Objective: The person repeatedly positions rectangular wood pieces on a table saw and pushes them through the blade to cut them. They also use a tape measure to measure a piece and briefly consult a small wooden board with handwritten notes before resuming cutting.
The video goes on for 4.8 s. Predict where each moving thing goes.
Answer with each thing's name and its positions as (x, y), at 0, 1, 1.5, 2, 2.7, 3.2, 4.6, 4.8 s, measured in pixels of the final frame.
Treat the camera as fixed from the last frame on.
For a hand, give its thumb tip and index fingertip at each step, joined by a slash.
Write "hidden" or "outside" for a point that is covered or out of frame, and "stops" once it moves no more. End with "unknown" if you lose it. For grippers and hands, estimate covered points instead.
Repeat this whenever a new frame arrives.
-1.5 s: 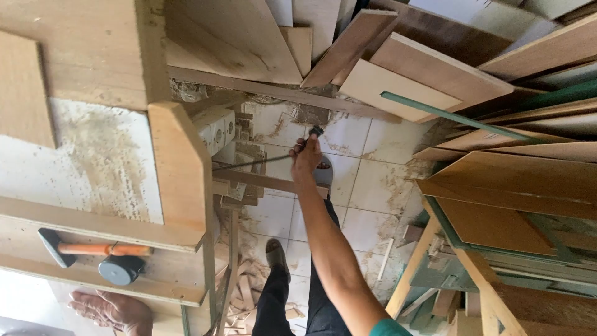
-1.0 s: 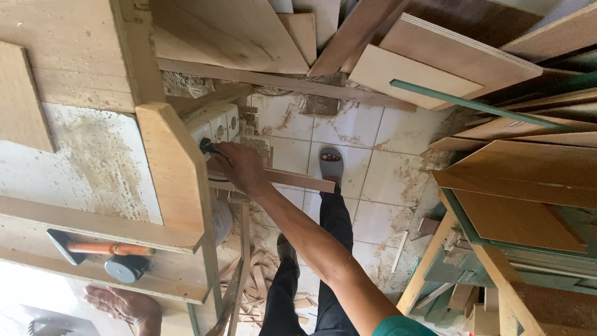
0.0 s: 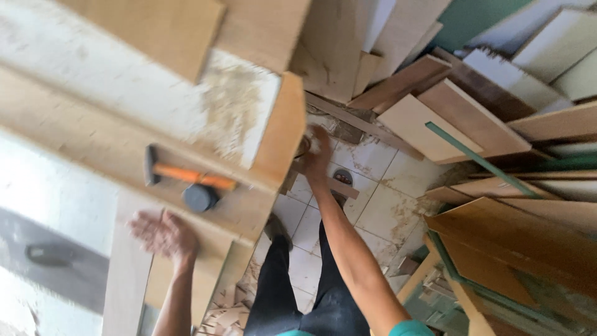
long pale plywood strip: (129, 271) (93, 325) (84, 316) (62, 307) (53, 306) (48, 308) (43, 293) (46, 293)
wide brown plywood push board: (191, 275) (200, 253) (193, 247) (177, 240) (171, 237) (171, 236) (161, 233) (162, 233)
left hand: (167, 215)/(139, 213) (148, 243)/(134, 227) (140, 240)/(121, 222) (118, 230)/(98, 213) (110, 225)/(89, 209) (110, 223)/(87, 208) (101, 222)/(74, 205) (104, 220)/(77, 204)
right hand: (324, 124)/(319, 130) (190, 311)/(171, 276) (180, 304)/(162, 268) (166, 293)/(142, 258) (161, 286)/(134, 252) (162, 283)/(133, 251) (148, 282)/(124, 247) (149, 281)/(124, 247)

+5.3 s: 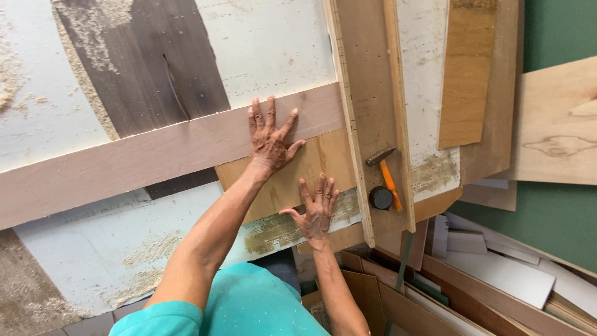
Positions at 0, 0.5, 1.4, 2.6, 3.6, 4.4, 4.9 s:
long pale plywood strip: (168, 152) (180, 140) (142, 118) (75, 109) (75, 109) (75, 109) (26, 129)
wide brown plywood push board: (287, 175) (286, 167) (282, 146) (258, 64) (256, 46) stops
short pale plywood piece: hidden hidden hidden (236, 10) outside (375, 38) (375, 38)
left hand: (305, 144)/(297, 113) (303, 136)/(295, 104) (297, 111)/(290, 77) (280, 18)/outside outside (344, 153)/(351, 148) (102, 166)/(53, 110)
right hand: (280, 212)/(301, 179) (278, 206)/(300, 172) (273, 186)/(294, 150) (250, 114)/(275, 68) (249, 91)/(275, 48) stops

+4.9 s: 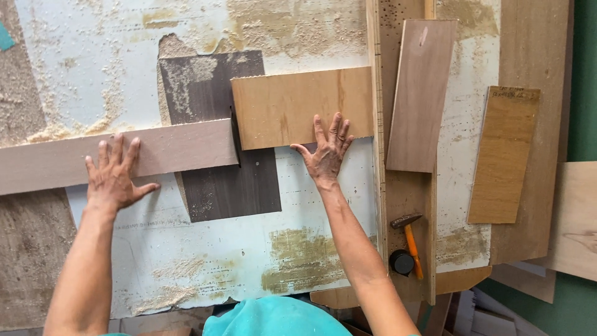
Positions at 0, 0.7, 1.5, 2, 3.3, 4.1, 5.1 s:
long pale plywood strip: (117, 156) (102, 183) (127, 273) (127, 289) (171, 287) (211, 262) (227, 250)
wide brown plywood push board: (303, 107) (306, 150) (318, 271) (320, 283) (315, 309) (316, 274) (320, 265)
left hand: (158, 188)/(135, 139) (122, 204)/(93, 173) (140, 294)/(114, 251) (169, 287)/(153, 240) (262, 314)/(272, 293) (278, 262)/(291, 238) (312, 242)/(317, 218)
right hand: (290, 146)/(318, 115) (298, 184)/(321, 157) (310, 304)/(332, 283) (306, 314)/(333, 293) (320, 325)/(325, 322) (309, 307)/(316, 303) (313, 293)/(317, 293)

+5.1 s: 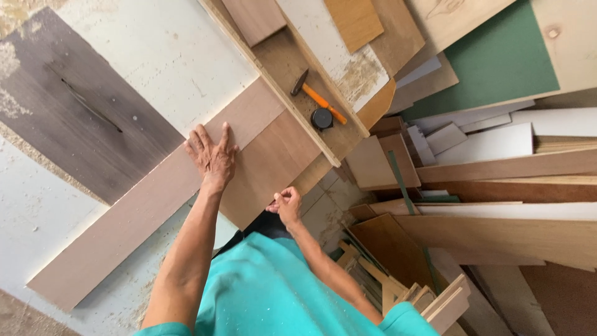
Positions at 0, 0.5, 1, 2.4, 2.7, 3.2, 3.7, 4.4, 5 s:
long pale plywood strip: (157, 196) (154, 195) (146, 188) (110, 147) (102, 140) (90, 124) (11, 150) (6, 138) (6, 138)
wide brown plywood push board: (266, 170) (268, 168) (265, 166) (240, 140) (235, 135) (223, 123) (213, 114) (193, 92) (165, 55)
short pale plywood piece: hidden hidden hidden hidden hidden hidden (168, 68) (146, 43) outside
left hand: (236, 148)/(226, 126) (250, 150)/(231, 123) (246, 138)/(231, 116) (217, 103)/(198, 78) (211, 96)/(192, 71) (200, 83)/(179, 56) (188, 67)/(166, 39) (168, 41)/(141, 12) (123, 5)/outside
right hand: (275, 194)/(280, 193) (268, 196)/(278, 165) (268, 199)/(261, 166) (243, 172)/(235, 134) (238, 166)/(230, 128) (227, 155)/(218, 115) (216, 145)/(210, 104) (196, 124)/(189, 80) (166, 91)/(148, 32)

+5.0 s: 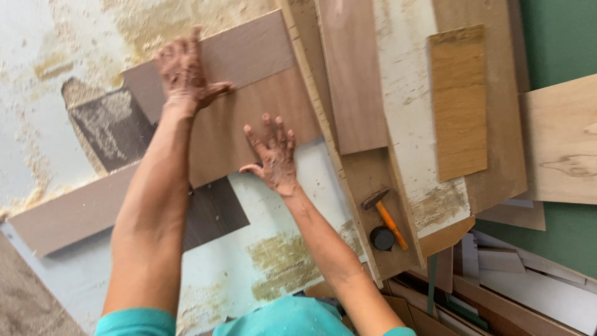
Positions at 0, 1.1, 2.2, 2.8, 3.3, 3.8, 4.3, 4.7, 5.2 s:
long pale plywood strip: (79, 211) (79, 211) hidden (297, 313) (297, 320) (297, 320) (297, 320) (297, 320) (316, 299)
wide brown plywood push board: (252, 126) (273, 195) (301, 258) stops
short pale plywood piece: (210, 65) (347, 74) stops
black tape measure: (382, 238) (382, 238) (382, 238) (402, 277) outside outside outside (426, 324) (386, 322)
left hand: (232, 88)/(195, 24) (296, 257)/(297, 252) unknown
right hand: (240, 173)/(246, 127) (275, 231)/(279, 197) (359, 310)/(371, 296) (397, 283)/(403, 267) outside/(353, 334) outside outside (415, 332)/(413, 315) (378, 330)/(378, 317)

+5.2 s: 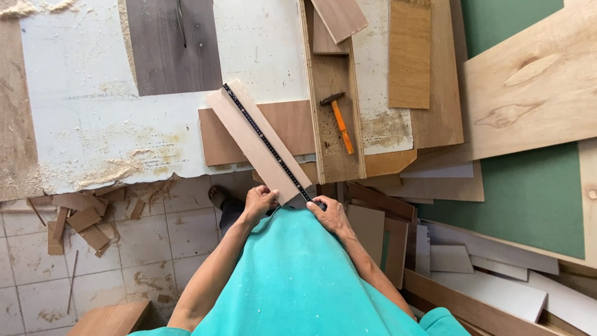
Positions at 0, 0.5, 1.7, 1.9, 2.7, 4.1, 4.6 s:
black tape measure: (318, 205) (327, 213) (325, 203) (301, 187) (244, 218) (253, 215) (246, 216)
golden wooden board with handwritten notes: (409, 54) (409, 54) (409, 54) (409, 54) (411, 47) (399, 124) (389, 129)
left hand: (279, 192)/(275, 193) (280, 192)/(276, 193) (282, 181)/(271, 181) (287, 173)/(295, 174) (228, 204)/(239, 208) (243, 195)/(251, 200) (234, 200)/(243, 203)
right hand: (308, 203)/(311, 200) (316, 209)/(320, 207) (312, 200)/(314, 192) (297, 183)/(296, 179) (395, 101)/(409, 90) (366, 93)/(353, 88) (395, 183)/(399, 182)

